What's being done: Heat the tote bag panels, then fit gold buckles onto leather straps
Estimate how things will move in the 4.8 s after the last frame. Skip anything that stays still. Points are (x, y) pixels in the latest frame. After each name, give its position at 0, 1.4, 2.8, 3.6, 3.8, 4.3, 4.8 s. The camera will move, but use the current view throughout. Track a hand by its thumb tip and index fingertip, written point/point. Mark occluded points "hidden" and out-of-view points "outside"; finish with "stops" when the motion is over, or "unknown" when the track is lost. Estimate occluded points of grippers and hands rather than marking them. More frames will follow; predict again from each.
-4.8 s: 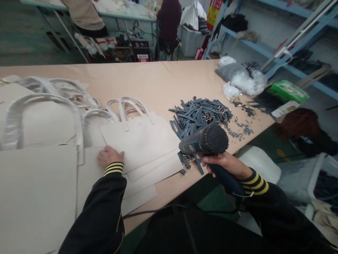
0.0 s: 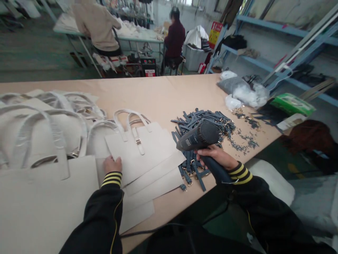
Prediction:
dark blue heat gun: (201, 138) (136, 126) (155, 173) (220, 137) (211, 130) (173, 134) (146, 139)
cream tote bag panel: (140, 152) (12, 185) (11, 208) (11, 208) hidden hidden hidden
cream tote bag panel: hidden (136, 163) (136, 163) hidden hidden hidden outside
left hand: (120, 158)/(115, 158) (28, 194)/(5, 186) (109, 195)/(112, 193) unknown
right hand: (197, 152)/(196, 152) (131, 137)/(131, 140) (159, 194)/(160, 191) (213, 153)/(206, 151) (203, 143)/(198, 142) (168, 146)/(171, 148) (145, 151)/(145, 152)

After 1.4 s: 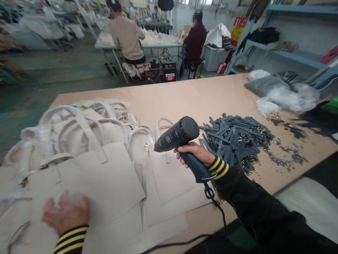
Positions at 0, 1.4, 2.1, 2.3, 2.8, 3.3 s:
dark blue heat gun: (180, 137) (204, 191) (290, 159) (275, 149) (216, 147) (190, 151)
cream tote bag panel: (87, 190) (90, 214) (90, 214) hidden hidden hidden
cream tote bag panel: (173, 176) (173, 176) hidden hidden hidden (75, 178)
left hand: (89, 193)/(74, 184) (146, 200)/(148, 198) unknown
right hand: (177, 149)/(175, 152) (214, 219)/(210, 213) (282, 179)/(264, 172) (266, 165)/(252, 160) (213, 160)/(213, 161) (190, 165)/(188, 165)

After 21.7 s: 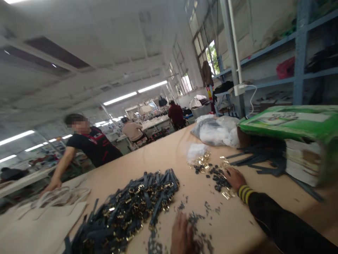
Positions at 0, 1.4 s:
left hand: (184, 222)/(183, 213) (185, 212)/(180, 201)

